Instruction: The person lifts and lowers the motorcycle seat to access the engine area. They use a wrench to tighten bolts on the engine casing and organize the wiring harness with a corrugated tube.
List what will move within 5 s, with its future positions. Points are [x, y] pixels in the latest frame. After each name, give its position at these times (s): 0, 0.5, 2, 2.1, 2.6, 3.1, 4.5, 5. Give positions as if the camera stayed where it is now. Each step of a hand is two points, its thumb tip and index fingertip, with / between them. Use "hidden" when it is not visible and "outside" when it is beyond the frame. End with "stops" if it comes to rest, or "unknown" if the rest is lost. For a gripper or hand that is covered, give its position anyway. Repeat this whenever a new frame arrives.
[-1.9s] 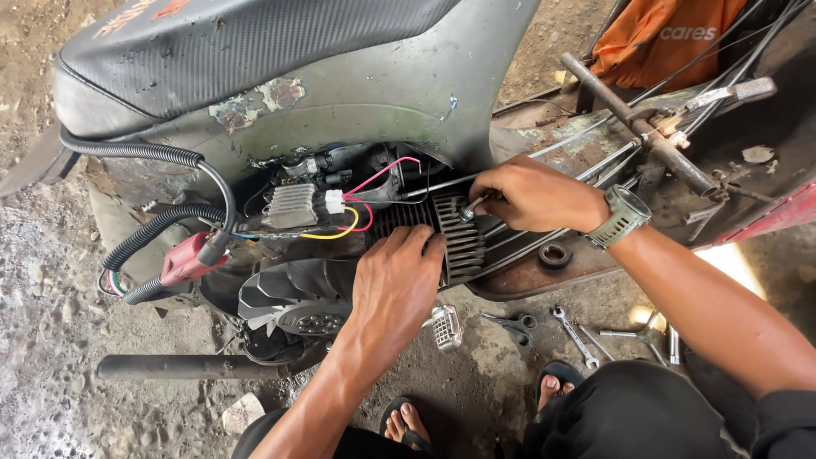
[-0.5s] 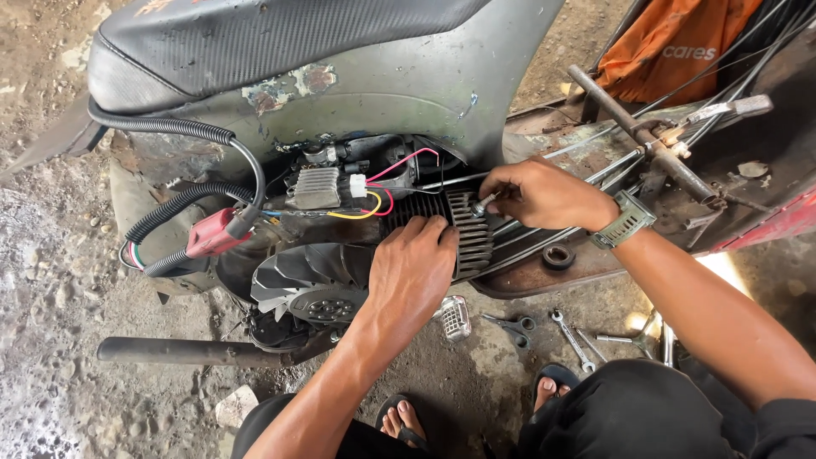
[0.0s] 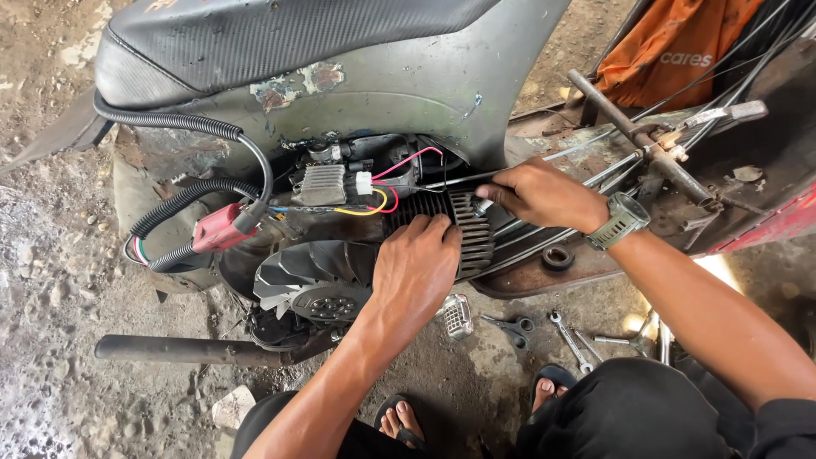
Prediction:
left hand: [443, 242]/[453, 233] [443, 242]/[452, 232] [444, 246]/[452, 234] [444, 246]/[452, 234] [443, 245]/[451, 233] [453, 247]/[464, 235] [481, 253]/[481, 242] [467, 275]/[478, 237]
right hand: [484, 194]/[491, 203] [489, 199]/[490, 203] [487, 203]/[490, 202] [490, 208]/[489, 203] [485, 202]/[494, 210] [488, 196]/[490, 203] [493, 206]/[484, 206] [491, 202]/[504, 212]

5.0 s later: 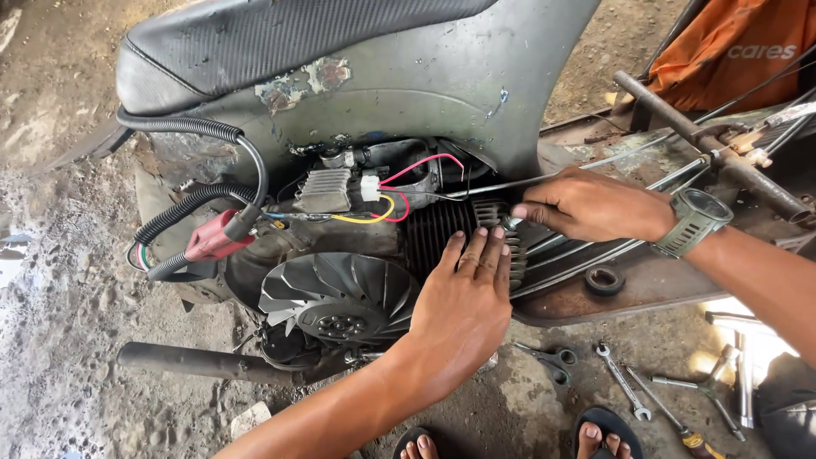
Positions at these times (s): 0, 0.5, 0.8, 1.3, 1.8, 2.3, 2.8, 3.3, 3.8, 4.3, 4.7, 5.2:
T-handle spark plug socket wrench: [743, 349] [743, 349] [743, 349] [743, 349] [743, 349] [743, 349] [743, 349] [743, 349] [743, 349] [743, 349] [743, 349] [736, 379]
left hand: [490, 294]/[504, 251] [490, 294]/[504, 252] [488, 295]/[503, 252] [502, 302]/[504, 252] [505, 261]/[511, 241] [522, 323]/[519, 279] [520, 324]/[521, 281] [517, 305]/[537, 281] [570, 346]/[578, 328] [560, 353]/[575, 336] [561, 373]/[565, 354] [544, 380]/[555, 369]
right hand: [520, 211]/[536, 224] [516, 207]/[539, 230] [514, 207]/[541, 233] [513, 209]/[536, 229] [519, 213]/[542, 227] [519, 219]/[536, 221] [517, 218]/[543, 227] [518, 214]/[541, 226] [511, 205]/[556, 226] [723, 342]/[749, 353] [723, 352]/[752, 332] [737, 350]/[751, 323]

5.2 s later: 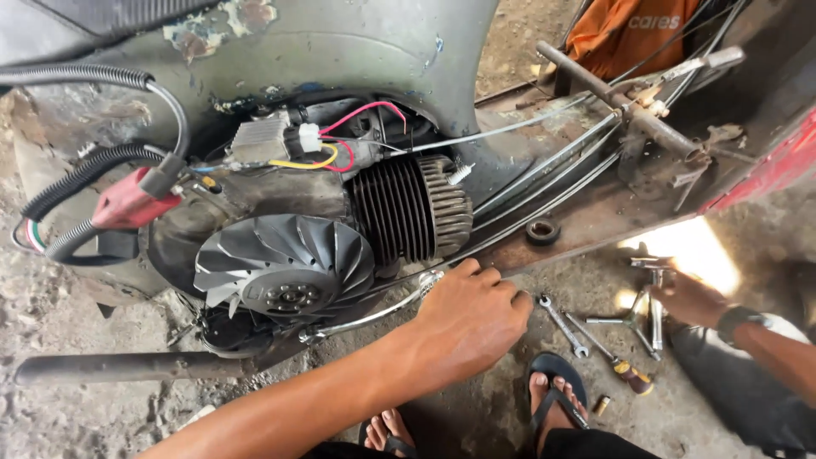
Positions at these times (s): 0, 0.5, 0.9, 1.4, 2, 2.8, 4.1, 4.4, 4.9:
T-handle spark plug socket wrench: [655, 288] [643, 302] [566, 338] [544, 343] [530, 317] [528, 323] [522, 275] [518, 217] [546, 122]
left hand: [498, 320]/[507, 308] [524, 330]/[523, 295] [571, 348]/[552, 236] [535, 325]/[520, 289] [526, 311]/[510, 280] [530, 311]/[514, 278] [523, 269]/[504, 233] [519, 228]/[481, 205] [558, 292]/[537, 286]
right hand: [652, 281]/[661, 257] [638, 295]/[630, 268] [550, 323]/[523, 279] [507, 163]/[492, 143] [458, 164]/[485, 172] [454, 163]/[491, 175] [464, 155]/[472, 173] [521, 207]/[495, 205] [530, 107]/[521, 102]

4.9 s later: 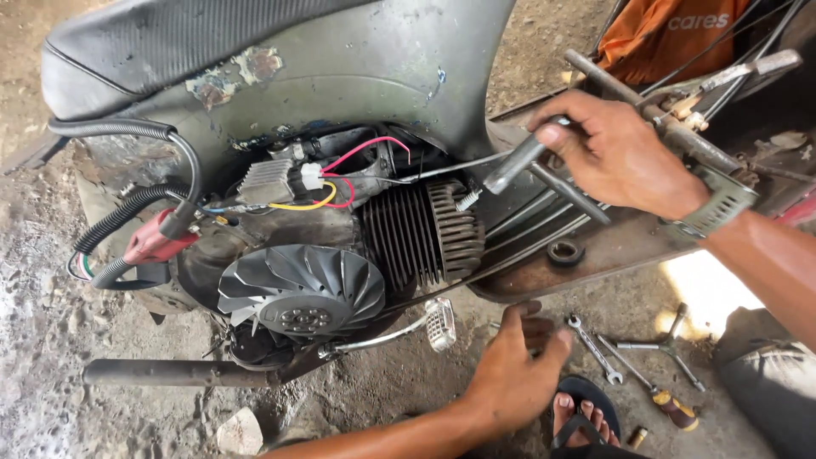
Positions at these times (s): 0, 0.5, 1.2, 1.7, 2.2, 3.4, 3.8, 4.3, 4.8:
T-handle spark plug socket wrench: [535, 163] [501, 181] [504, 214] [501, 219] [494, 215] [594, 273] [657, 373] [637, 371] [612, 368]
black corrugated ignition cable: [127, 126] [127, 126] [127, 126] [127, 126] [127, 126] [114, 118] [70, 71] [367, 202] [376, 196]
left hand: [566, 326]/[549, 316] [542, 226]/[516, 232] [508, 228]/[551, 231] [502, 224]/[552, 258] [503, 230]/[548, 264] [131, 67]/[51, 84] [154, 119]/[46, 55] [243, 215]/[277, 179] [226, 198]/[246, 166]
right hand: [541, 133]/[533, 126] [508, 167]/[502, 157] [480, 189]/[480, 176] [475, 185]/[497, 178] [476, 169]/[502, 180] [565, 221]/[588, 234] [595, 327]/[601, 327] [583, 330]/[597, 330] [617, 162]/[556, 196]

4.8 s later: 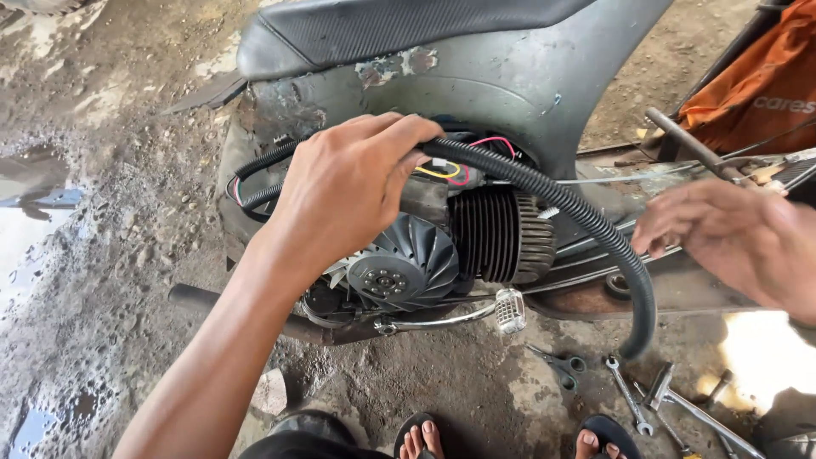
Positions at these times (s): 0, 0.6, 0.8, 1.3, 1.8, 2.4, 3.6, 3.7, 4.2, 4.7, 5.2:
black corrugated ignition cable: [523, 176] [498, 166] [461, 225] [377, 260] [383, 277] [398, 262] [423, 168] [425, 162] [458, 166] [463, 153] [427, 158]
thin blue wire with terminal: [369, 164] [369, 164] [369, 164] [369, 164] [369, 158] [393, 162] hidden hidden hidden hidden hidden
left hand: [410, 152]/[432, 131] [372, 148]/[401, 146] [386, 200]/[403, 164] [341, 221]/[370, 215] [395, 204]/[369, 212] [389, 177]/[390, 151] [335, 176]/[332, 158] [336, 176]/[332, 157] [378, 157]/[364, 134] [438, 173]/[414, 129] [605, 166]/[606, 170]
right hand: [721, 195]/[659, 214] [587, 212]/[557, 164] [552, 279]/[511, 234] [433, 189]/[433, 159] [438, 165]/[429, 155] [457, 167]/[453, 166] [433, 191]/[422, 153] [434, 181]/[421, 150] [511, 221]/[512, 181] [580, 205]/[575, 191] [589, 188]/[584, 187]

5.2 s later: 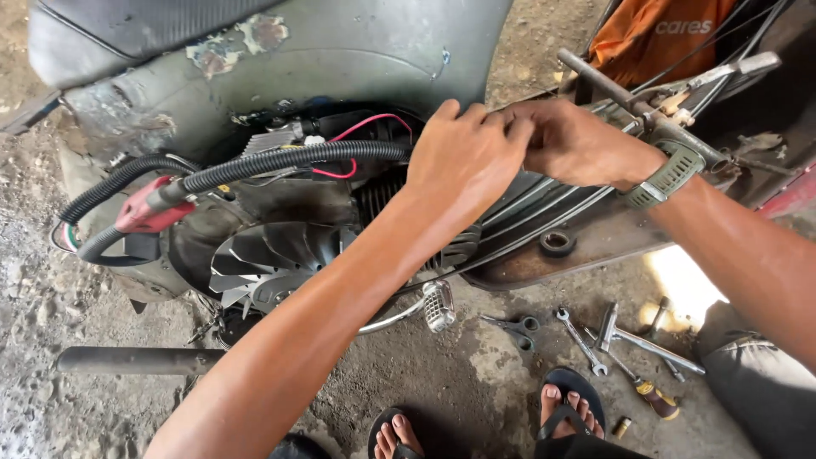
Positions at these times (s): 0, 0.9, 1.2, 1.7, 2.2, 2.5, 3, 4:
black corrugated ignition cable: [312, 153] [299, 143] [302, 146] [304, 147] [302, 149] [305, 153] [309, 153] [313, 146]
left hand: [507, 129]/[508, 133] [460, 167]/[457, 171] [459, 172]/[461, 175] [475, 157]/[463, 174] [472, 163]/[464, 179] [473, 162]/[465, 177] [476, 161]/[459, 179] [432, 159]/[430, 131]
right hand: [497, 155]/[492, 155] [489, 182]/[485, 171] [487, 183]/[483, 174] [485, 184]/[486, 179] [482, 186]/[487, 183] [479, 188]/[485, 184] [482, 183]/[487, 185] [471, 174]/[462, 155]

